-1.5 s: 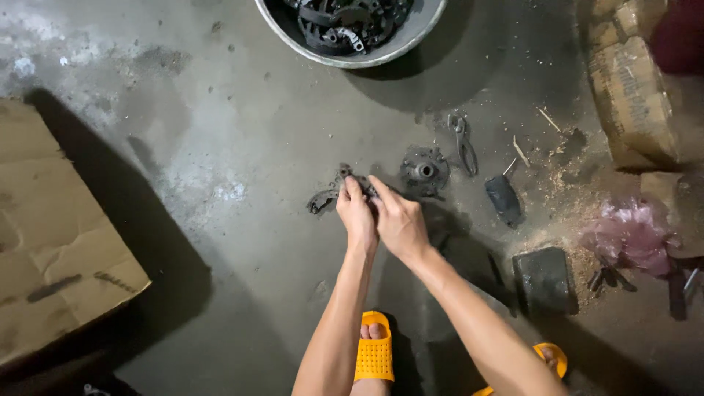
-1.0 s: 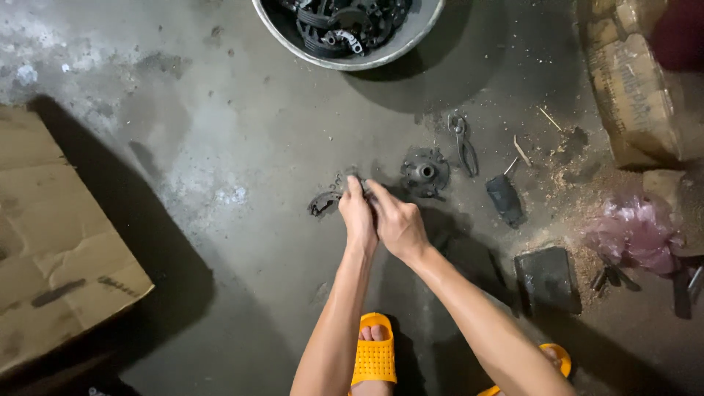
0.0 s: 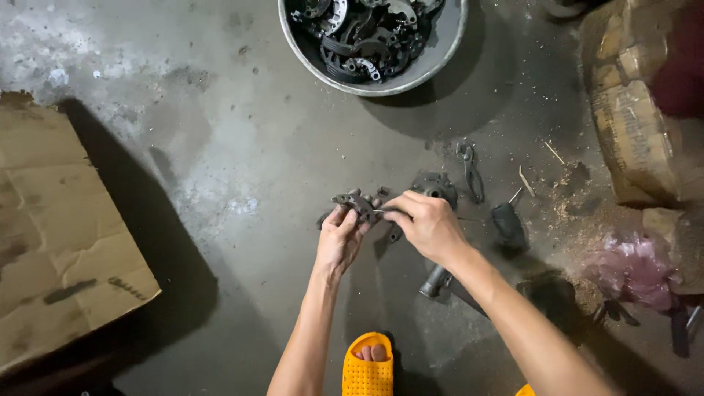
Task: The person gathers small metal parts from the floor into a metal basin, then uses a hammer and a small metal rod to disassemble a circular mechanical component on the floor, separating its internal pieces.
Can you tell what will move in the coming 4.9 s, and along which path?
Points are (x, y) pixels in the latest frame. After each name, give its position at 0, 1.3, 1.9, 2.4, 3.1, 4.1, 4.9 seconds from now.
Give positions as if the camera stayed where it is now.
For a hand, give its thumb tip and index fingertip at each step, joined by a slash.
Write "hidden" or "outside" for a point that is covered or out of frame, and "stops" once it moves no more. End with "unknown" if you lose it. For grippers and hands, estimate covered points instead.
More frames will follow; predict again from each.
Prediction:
curved metal clutch shoe: (355, 205) (365, 260) stops
curved metal clutch shoe: (324, 219) (345, 209) (349, 194) (347, 190) (351, 193) (317, 192) (325, 197)
curved metal clutch shoe: (394, 232) (394, 232) (394, 232) (394, 232) (394, 232) (394, 232) (407, 213)
thin metal rod: (416, 215) (452, 187) (413, 207) (407, 225) (394, 228) (422, 230) (430, 243)
left hand: (358, 208)/(354, 199) (342, 224)/(335, 204) (352, 204)/(350, 196) (353, 190)/(345, 191) (362, 195)/(349, 196) (318, 200)/(313, 191) (384, 228)/(372, 202)
right hand: (388, 213)/(387, 210) (407, 189)/(413, 191) (381, 201)/(377, 200) (383, 218)/(380, 212) (377, 216)/(375, 208) (401, 220)/(405, 218) (407, 212)/(414, 222)

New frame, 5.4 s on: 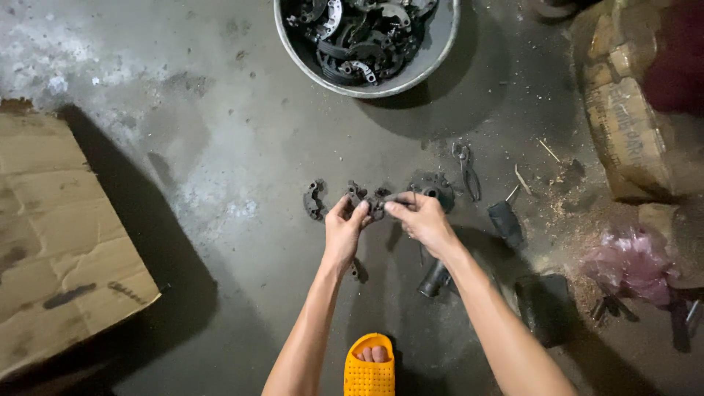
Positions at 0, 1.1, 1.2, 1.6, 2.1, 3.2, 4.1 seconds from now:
curved metal clutch shoe: (313, 200) (313, 200) (313, 200) (313, 200) (313, 200) (313, 200) (296, 199)
curved metal clutch shoe: (365, 201) (341, 199) (342, 199) (342, 202) (347, 200) (351, 233) (302, 197)
thin metal rod: (421, 247) (398, 226) (398, 226) (392, 230) hidden hidden (407, 245)
left hand: (362, 204)/(351, 198) (345, 197)/(334, 196) (347, 197)/(335, 194) (350, 201)/(339, 196) (337, 198)/(341, 203) (354, 245)/(350, 221) (311, 209)/(291, 202)
right hand: (388, 204)/(389, 201) (374, 217)/(368, 207) (373, 217)/(366, 207) (371, 217)/(365, 202) (373, 206)/(364, 191) (352, 256)/(372, 242) (349, 266)/(358, 253)

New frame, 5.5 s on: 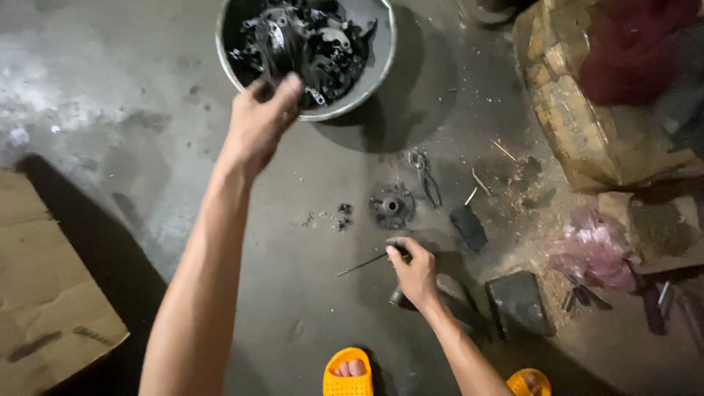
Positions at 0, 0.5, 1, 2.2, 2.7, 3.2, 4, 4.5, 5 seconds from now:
handful of small black parts: hidden (280, 252) (296, 271) (325, 270) (312, 239) (307, 246) (327, 239) (320, 245) (317, 248)
left hand: (309, 88)/(290, 88) (293, 248)/(291, 240) (307, 269)/(305, 262) (336, 265)/(335, 258) (320, 241)/(318, 231) (315, 244)/(313, 237) (336, 239)/(333, 229) (327, 242)/(326, 233) (326, 242)/(324, 236)
right hand: (391, 250)/(390, 244) (389, 249)/(389, 241) (349, 228)/(356, 224) (414, 229)/(419, 222) (416, 223)/(413, 218) (417, 222)/(415, 217) (353, 212)/(356, 207) (398, 200)/(397, 197) (401, 195)/(401, 190)

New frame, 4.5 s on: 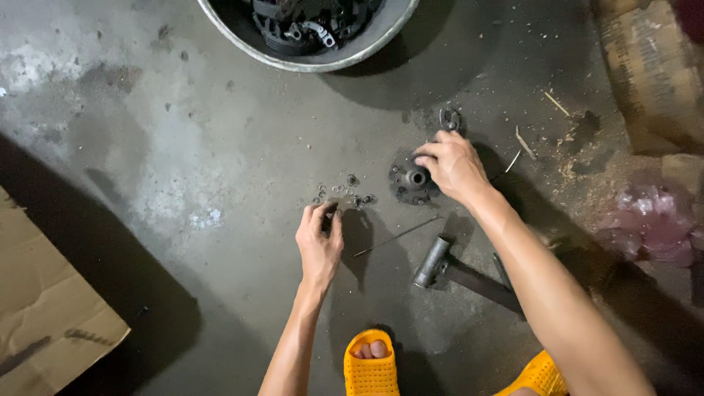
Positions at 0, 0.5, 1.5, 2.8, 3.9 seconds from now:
handful of small black parts: (329, 217) (326, 219) hidden hidden (314, 222)
cluster of small metal springs: (364, 199) (364, 199) (364, 201) (367, 228) hidden
left hand: (337, 213)/(336, 203) (336, 213)/(334, 206) (357, 210)/(353, 201) (338, 188)/(341, 183) (302, 215)/(311, 213)
right hand: (421, 161)/(421, 157) (425, 154)/(425, 147) (374, 200)/(374, 185) (364, 230)/(362, 225) (333, 200)/(334, 185)

